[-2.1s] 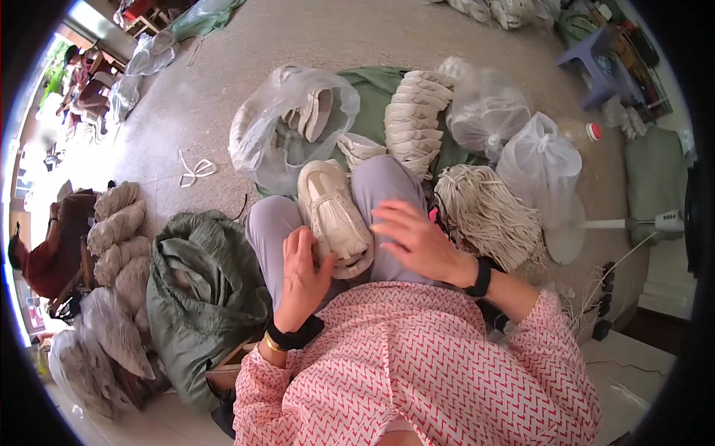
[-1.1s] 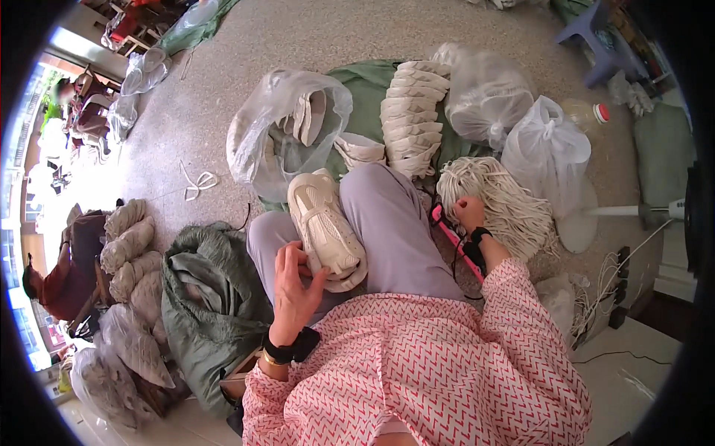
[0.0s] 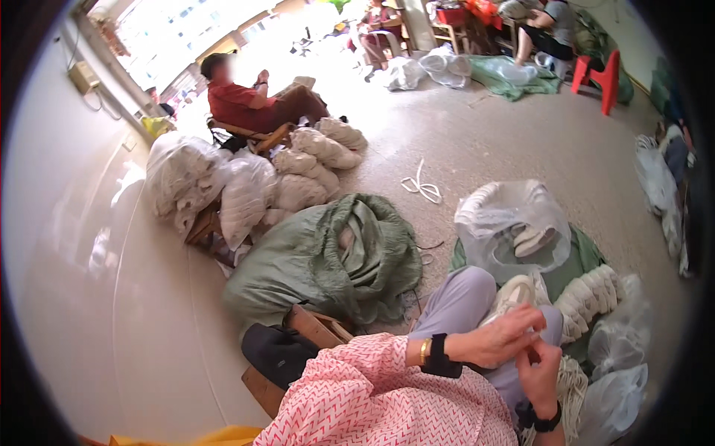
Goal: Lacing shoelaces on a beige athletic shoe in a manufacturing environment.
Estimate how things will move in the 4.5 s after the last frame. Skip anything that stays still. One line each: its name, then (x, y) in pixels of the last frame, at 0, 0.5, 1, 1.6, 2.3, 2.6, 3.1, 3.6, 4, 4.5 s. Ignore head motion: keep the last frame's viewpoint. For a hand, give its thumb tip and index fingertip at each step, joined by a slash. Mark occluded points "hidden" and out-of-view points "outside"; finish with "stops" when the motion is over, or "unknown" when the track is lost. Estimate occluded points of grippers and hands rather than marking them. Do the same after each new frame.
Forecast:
flat cream shoelace: (534, 347) (543, 355) (569, 339) (541, 349) (535, 337) (533, 344) (526, 339) (526, 348) (542, 352) (549, 373)
left hand: (532, 338)/(537, 330) (537, 356)/(528, 353) (531, 329)/(519, 350) (487, 290)/(497, 305) (458, 254)/(465, 274) (491, 286)/(491, 297) (523, 339)/(515, 334) (519, 349)/(517, 344) (520, 337)/(515, 329) (497, 323)/(492, 311)
right hand: (518, 346)/(522, 352) (544, 357)/(542, 353) (603, 349)/(602, 351) (595, 405)/(601, 402) (600, 416)/(602, 418) (606, 396)/(608, 397) (530, 341)/(526, 335) (523, 351)/(525, 341) (565, 345)/(565, 348) (555, 352)/(557, 349)

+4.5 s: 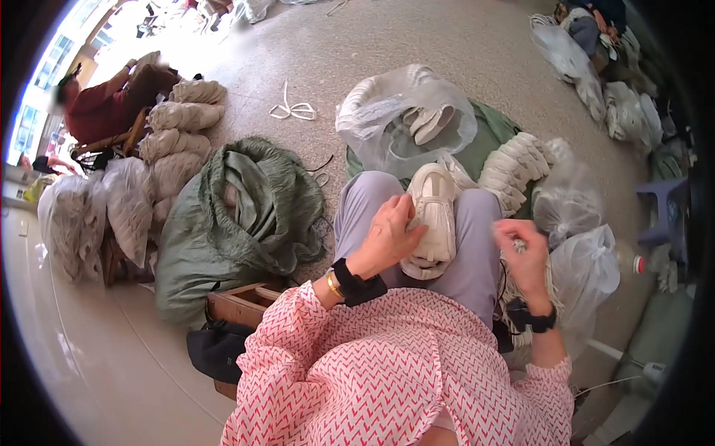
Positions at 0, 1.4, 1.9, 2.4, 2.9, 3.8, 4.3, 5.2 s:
flat cream shoelace: (505, 262) (452, 219) (449, 215) (447, 214) (443, 212) (440, 206) (437, 204) (443, 204)
left hand: (421, 226)/(409, 215) (423, 222)/(412, 214) (423, 222)/(412, 214) (425, 221)/(413, 213) (425, 222)/(414, 212) (426, 210)/(422, 204) (426, 210)/(422, 203) (431, 204)/(431, 197)
right hand: (502, 238)/(503, 234) (452, 219)/(456, 221) (450, 214)/(455, 213) (452, 213)/(457, 214) (446, 211)/(450, 213) stops

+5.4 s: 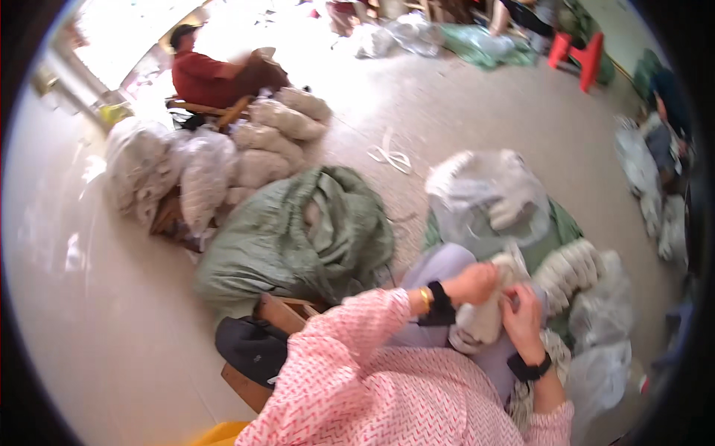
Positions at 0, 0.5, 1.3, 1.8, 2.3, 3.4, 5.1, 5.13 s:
flat cream shoelace: (502, 292) (470, 288) (475, 287) (481, 289) (482, 289) (486, 291) (497, 291) (500, 291)
left hand: (483, 284)/(488, 279) (423, 277)/(421, 272) (433, 272)/(433, 270) (438, 277)/(446, 270) (434, 276)/(437, 271) (246, 181)/(247, 183) (227, 138)/(226, 139) (220, 131)/(220, 132)
right hand: (506, 299)/(509, 293) (508, 311)/(511, 298) (511, 307)/(511, 300) (515, 309)/(514, 307) (520, 315)/(521, 314) (586, 368)/(584, 364) (621, 387)/(617, 391) (626, 383)/(621, 385)

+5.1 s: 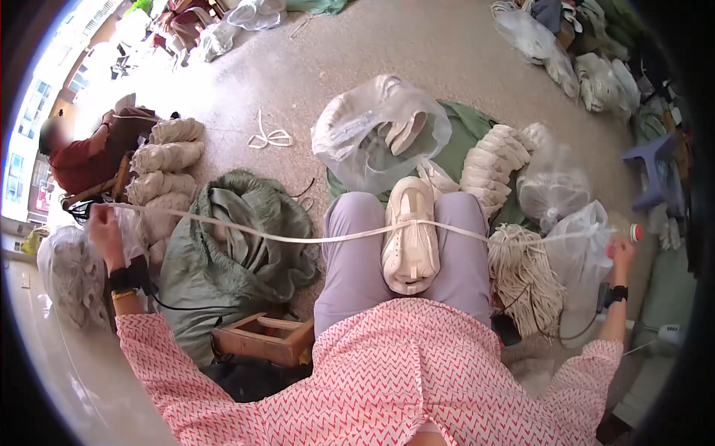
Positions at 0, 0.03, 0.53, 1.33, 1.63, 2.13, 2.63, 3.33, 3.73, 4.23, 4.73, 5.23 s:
left hand: (111, 212)/(112, 213) (102, 210)/(103, 210) (362, 285)/(359, 283) (385, 225)/(381, 222) (388, 226)/(383, 223) (394, 216)/(389, 214) (394, 218)/(390, 216) (397, 215)/(392, 212) (395, 215)/(391, 214) (410, 226)/(396, 216) (420, 224)/(399, 205) (422, 234)/(405, 217)
right hand: (612, 246)/(610, 250) (615, 240)/(612, 244) (460, 263)/(454, 260) (434, 217)/(429, 198) (432, 217)/(428, 202) (428, 216)/(430, 210) (429, 216)/(430, 209) (428, 215)/(430, 212) (426, 229)/(433, 219) (428, 234)/(427, 221) (434, 224)/(431, 214) (441, 235)/(435, 225)

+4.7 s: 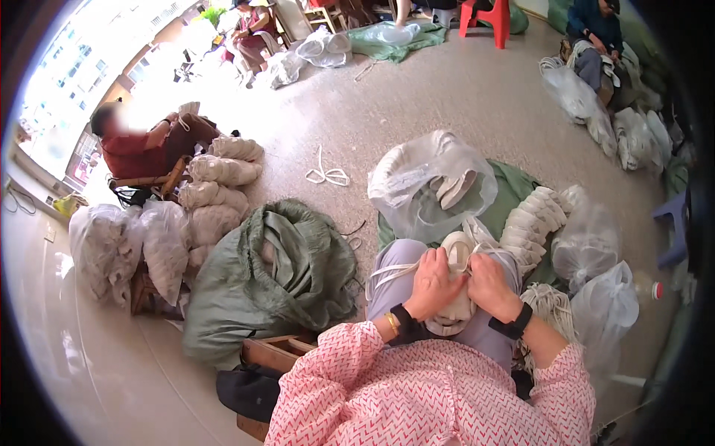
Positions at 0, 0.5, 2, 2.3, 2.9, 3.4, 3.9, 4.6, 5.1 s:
left hand: (461, 274)/(445, 255) (462, 283)/(450, 267) (462, 283)/(447, 269) (460, 280)/(446, 268) (445, 278)/(446, 265) (445, 277)/(446, 264) (443, 280)/(448, 268) (444, 277)/(446, 264) (460, 304)/(466, 295)
right hand: (474, 276)/(472, 267) (479, 286)/(475, 276) (476, 282)/(477, 276) (472, 280)/(474, 276) (460, 312)/(460, 309) (455, 276)/(458, 267) (456, 278)/(459, 273) (461, 284)/(465, 280) (489, 314)/(494, 310)

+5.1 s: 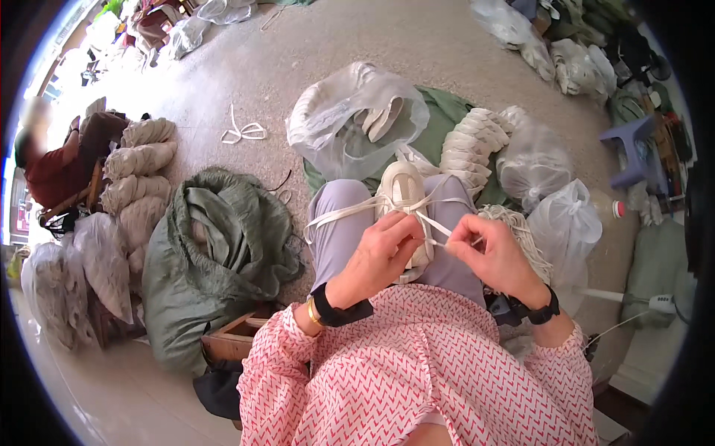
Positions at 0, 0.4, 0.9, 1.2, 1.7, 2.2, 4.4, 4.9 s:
flat cream shoelace: (411, 211) (421, 208) (420, 206) (417, 207) (417, 210) (418, 202) (502, 197) (513, 214)
left hand: (414, 243)/(419, 233) (419, 223)/(416, 221) (419, 211)/(420, 213) (417, 210)/(417, 209) (419, 219)/(416, 214) (407, 224)/(404, 200) (412, 231)/(409, 222) (391, 255)/(397, 245)
right hand: (451, 250)/(456, 245) (443, 196)/(438, 192) (425, 195)/(418, 195) (426, 201)/(419, 198) (422, 211)/(418, 205) (432, 187)/(434, 189) unknown

